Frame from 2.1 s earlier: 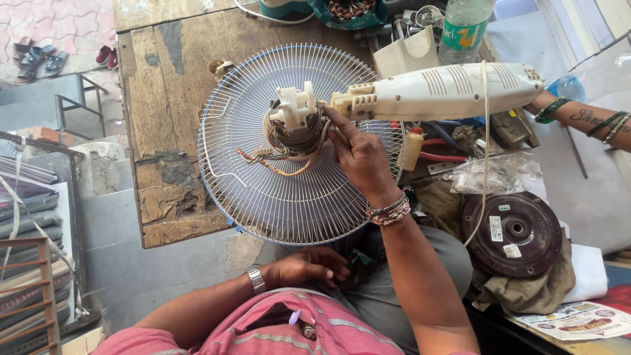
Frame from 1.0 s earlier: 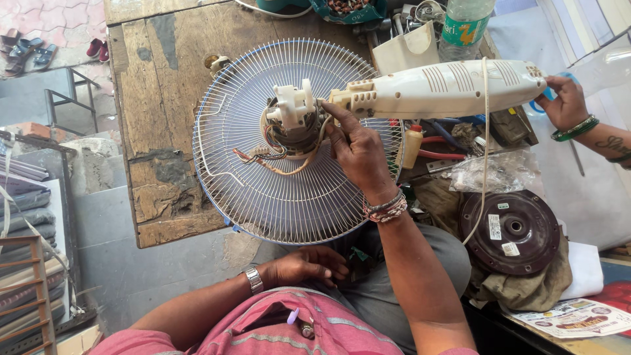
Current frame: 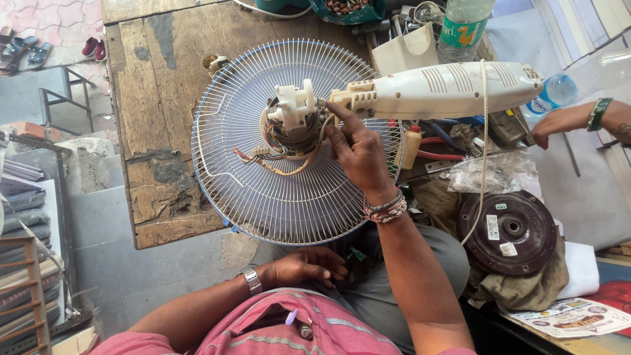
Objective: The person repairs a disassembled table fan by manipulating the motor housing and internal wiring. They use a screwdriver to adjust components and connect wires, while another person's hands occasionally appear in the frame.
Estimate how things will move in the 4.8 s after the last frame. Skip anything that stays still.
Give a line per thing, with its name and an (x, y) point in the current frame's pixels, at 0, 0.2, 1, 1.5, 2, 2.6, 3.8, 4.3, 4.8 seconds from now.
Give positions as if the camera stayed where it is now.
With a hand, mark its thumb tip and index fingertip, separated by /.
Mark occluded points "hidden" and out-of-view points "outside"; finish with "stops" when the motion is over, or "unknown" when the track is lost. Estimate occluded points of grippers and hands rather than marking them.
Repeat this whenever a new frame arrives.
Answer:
right hand: (325, 130)/(328, 102) (356, 118)/(354, 107) (341, 126)/(346, 115) (324, 135)/(326, 127) (321, 117)/(322, 116) (312, 97)/(317, 96) (311, 104)/(320, 93) (311, 103)/(317, 90) (320, 105)/(318, 89)

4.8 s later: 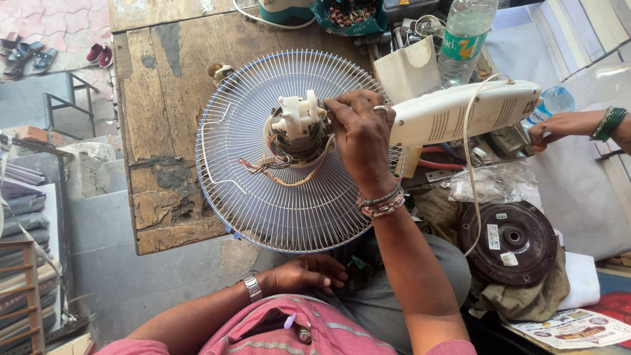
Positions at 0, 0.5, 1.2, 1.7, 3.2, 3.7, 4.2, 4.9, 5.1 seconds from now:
white power cord: (471, 177) (471, 177) (471, 177) (471, 177) (514, 339) (466, 142) (464, 190) (473, 249) (477, 252)
left hand: (326, 282)/(342, 270) (326, 284)/(342, 271) (327, 291)/(342, 278) (302, 271)/(319, 260) (269, 286)/(276, 281) (184, 178)/(177, 166) (184, 165)/(184, 163) (260, 237)/(282, 233) (264, 232)/(281, 232)
right hand: (328, 117)/(326, 102) (342, 122)/(326, 102) (446, 191)/(461, 177) outside (519, 336)/(517, 345) (425, 214)/(431, 208) (339, 207)/(337, 200) (277, 252)/(259, 233) (283, 256)/(270, 235)

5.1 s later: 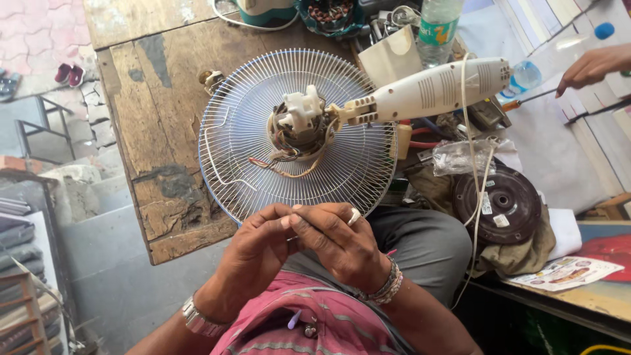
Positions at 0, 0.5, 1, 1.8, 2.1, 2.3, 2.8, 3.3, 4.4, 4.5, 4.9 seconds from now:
white power cord: (478, 209) (475, 174) stops
left hand: (285, 216)/(299, 214) (233, 129)/(230, 118) (221, 143)/(213, 131) (229, 147)/(220, 136) (230, 148)/(222, 138) (230, 149)/(223, 138) (232, 148)/(225, 139) stops
right hand: (307, 234)/(295, 214) (327, 88)/(321, 79) (317, 95)/(312, 88) (318, 100)/(316, 93) (319, 97)/(319, 94) (317, 96)/(319, 97) (311, 91)/(323, 101) (319, 102)/(315, 94) (316, 99)/(316, 96) stops

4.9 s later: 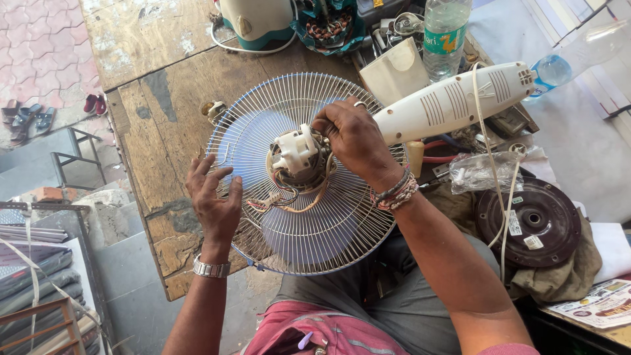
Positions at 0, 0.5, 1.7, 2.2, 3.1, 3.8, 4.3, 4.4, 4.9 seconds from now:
white table fan with wire grille and blue blades: (310, 164) (311, 164) (314, 162) (297, 157) (261, 166) (261, 168) (267, 169) (267, 170) (266, 175)
white power cord: (498, 189) (498, 189) (498, 189) (498, 189) (498, 189) (504, 250) (502, 222) stops
small oil bottle with red cap: (415, 158) (415, 158) (415, 158) (415, 158) (415, 158) (415, 158) (414, 156) (413, 156) (400, 143)
left hand: (240, 179)/(233, 173) (239, 179)/(234, 172) (234, 175)/(230, 170) (210, 164)/(205, 159) (193, 130)/(183, 116) (194, 131)/(185, 118) (193, 128)/(187, 121) (191, 129)/(185, 121) (189, 136)/(184, 127)
right hand: (315, 125)/(320, 125) (322, 124)/(319, 125) (373, 123)/(369, 115) (363, 228)/(384, 201) (319, 311)/(306, 285) (516, 229)/(522, 220) (404, 164)/(430, 146) (403, 162)/(431, 143) (395, 156)/(410, 129)

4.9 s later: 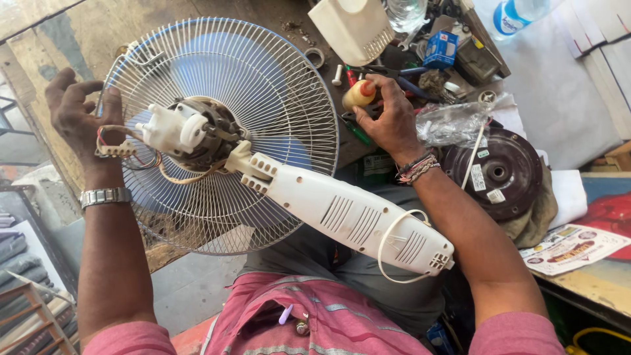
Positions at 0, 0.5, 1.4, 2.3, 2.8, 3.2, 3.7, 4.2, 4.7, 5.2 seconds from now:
white table fan with wire grille and blue blades: (217, 139) (228, 136) (239, 128) (182, 176) (221, 147) (217, 154) (217, 154) (217, 154) (217, 154) (223, 151)
small oil bottle with red cap: (359, 96) (345, 90) stops
left hand: (111, 99)/(103, 88) (119, 85)/(104, 82) (105, 139)/(115, 134) (63, 189)/(75, 174) (106, 149)/(103, 138) (104, 164)/(79, 153) (124, 152)/(100, 136) (124, 160)/(105, 141) (211, 165)/(161, 127) (232, 127)/(208, 114)
right hand: (357, 111)/(371, 78) (378, 97)/(382, 76) (409, 249)/(420, 173) (341, 278)/(330, 225) (367, 264)/(369, 206) (336, 283)/(350, 257) outside (554, 25)/(551, 17) (519, 33)/(537, 18) (358, 129)/(362, 115)

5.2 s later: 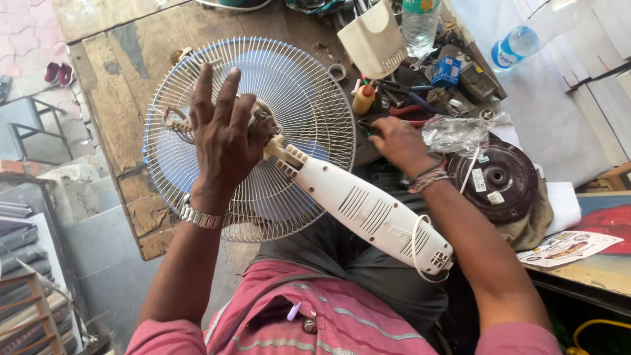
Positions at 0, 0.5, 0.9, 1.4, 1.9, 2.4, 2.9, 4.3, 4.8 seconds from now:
left hand: (269, 116)/(251, 103) (262, 116)/(250, 104) (249, 118)/(246, 105) (247, 119)/(245, 103) (250, 116)/(245, 103) (247, 119)/(245, 103) (262, 113)/(251, 101) (272, 115)/(253, 103) (263, 119)/(247, 106)
right hand: (371, 138)/(376, 126) (364, 145)/(368, 134) (372, 132)/(378, 121) (393, 124)/(392, 116) (409, 123)/(399, 112) (394, 131)/(396, 121) (408, 120)/(406, 116) (506, 172)/(485, 161) (521, 86)/(510, 81)

